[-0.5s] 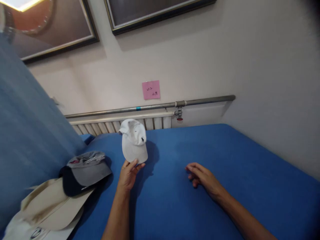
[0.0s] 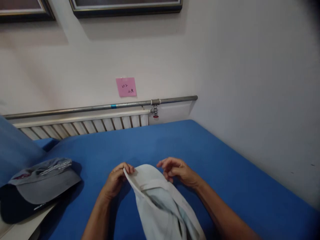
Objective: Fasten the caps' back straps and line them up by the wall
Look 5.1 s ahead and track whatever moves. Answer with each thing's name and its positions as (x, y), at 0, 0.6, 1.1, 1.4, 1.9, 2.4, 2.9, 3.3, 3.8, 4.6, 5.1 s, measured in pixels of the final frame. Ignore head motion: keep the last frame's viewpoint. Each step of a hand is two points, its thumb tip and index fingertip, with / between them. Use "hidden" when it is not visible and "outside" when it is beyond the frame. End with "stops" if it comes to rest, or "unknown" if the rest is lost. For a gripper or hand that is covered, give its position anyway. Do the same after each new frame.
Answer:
white baseball cap with dark polo logo: (161, 205) (152, 181) (155, 168) (150, 170) (149, 172) (145, 171) (145, 172) stops
left hand: (128, 170)/(127, 172) (133, 166)/(134, 155) (143, 181)/(147, 176) (137, 176)/(139, 179) (140, 176)/(139, 178) (139, 175)/(139, 178) (136, 175)/(138, 173) (138, 173)/(139, 178) (143, 177)/(141, 184) (138, 181)/(139, 182) (140, 179)/(140, 182)
right hand: (168, 171)/(163, 167) (161, 166)/(157, 159) (163, 157)/(162, 149) (159, 160)/(157, 153) (182, 193)/(169, 189) (153, 170)/(150, 172) (153, 169)/(153, 170) (152, 170)/(151, 171) (148, 178)/(146, 179) (149, 178)/(148, 179) (148, 182)/(147, 183)

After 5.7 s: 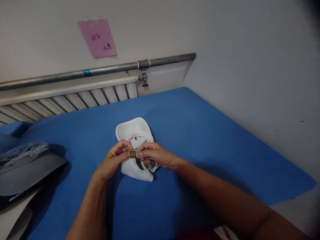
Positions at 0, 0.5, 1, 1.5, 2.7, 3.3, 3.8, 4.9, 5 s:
white baseball cap with dark polo logo: (136, 149) (136, 150) (137, 151) (137, 151) (137, 149) (136, 152) (137, 158) stops
left hand: (131, 152)/(131, 150) (131, 154)/(131, 152) (132, 153)/(130, 152) (135, 159)/(131, 153) (135, 152)/(130, 149) (130, 151)/(127, 151) (129, 152)/(126, 154) (132, 150)/(131, 148) (133, 151)/(132, 148)
right hand: (139, 155)/(139, 155) (139, 155)/(139, 154) (140, 155)/(141, 154) (141, 154)/(140, 154) (143, 148)/(142, 149) (141, 149)/(141, 149) (138, 154)/(138, 154) stops

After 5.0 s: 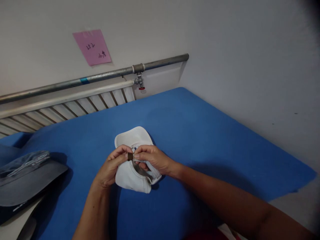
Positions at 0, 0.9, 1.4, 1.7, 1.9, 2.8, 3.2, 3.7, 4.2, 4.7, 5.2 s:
white baseball cap with dark polo logo: (136, 160) (137, 163) (137, 163) (137, 164) (137, 164) (136, 165) (135, 167) (134, 168) (138, 167) (142, 172) (143, 172)
left hand: (130, 154)/(129, 152) (131, 157)/(128, 156) (130, 159)/(127, 158) (132, 161)/(129, 158) (134, 160)/(131, 157) (134, 161)/(128, 164) (134, 165)/(127, 166) (132, 166)/(125, 167) (132, 163)/(136, 154) (133, 167)/(136, 170) (141, 178)/(145, 170)
right hand: (134, 156)/(135, 157) (139, 162)/(135, 154) (141, 163)/(137, 155) (140, 163)/(137, 155) (140, 161)/(140, 153) (134, 162)/(139, 158) (136, 168)/(140, 167) (135, 164)/(141, 167) (143, 160)/(146, 162) (146, 159)/(141, 151) (149, 166)/(143, 167)

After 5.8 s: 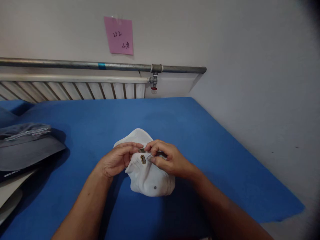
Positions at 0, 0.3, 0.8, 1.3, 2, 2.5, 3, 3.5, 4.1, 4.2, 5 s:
left hand: (141, 150)/(143, 146) (141, 156)/(141, 149) (142, 157)/(141, 149) (145, 164)/(143, 166) (143, 157)/(141, 156) (142, 163)/(138, 157) (144, 161)/(142, 157) (144, 158)/(142, 155) (145, 160)/(142, 156) (144, 159)/(142, 156) (143, 171)/(146, 165)
right hand: (152, 158)/(155, 159) (152, 159)/(155, 159) (153, 164)/(157, 162) (153, 162)/(155, 162) (147, 157)/(147, 157) (148, 160)/(150, 162) (150, 158)/(150, 164) (148, 158)/(151, 160) (150, 151)/(150, 147) (153, 153)/(150, 143) (157, 161)/(154, 159)

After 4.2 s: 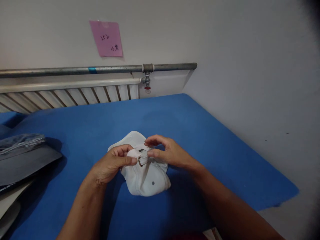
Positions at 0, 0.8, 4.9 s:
white baseball cap with dark polo logo: (142, 167) (147, 169) (119, 177)
left hand: (139, 160)/(137, 157) (139, 172)/(142, 166) unknown
right hand: (147, 153)/(144, 143) (152, 160)/(149, 159) (143, 163)/(142, 162)

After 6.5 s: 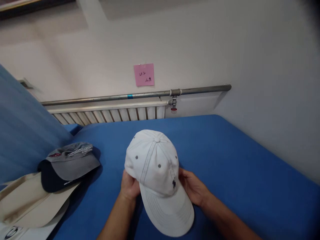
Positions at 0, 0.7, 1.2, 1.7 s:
white baseball cap with dark polo logo: (157, 178) (161, 171) (164, 178) (164, 182)
right hand: (172, 171)/(172, 172) (177, 165)/(175, 170) (181, 158)/(177, 159) (182, 156)/(180, 159)

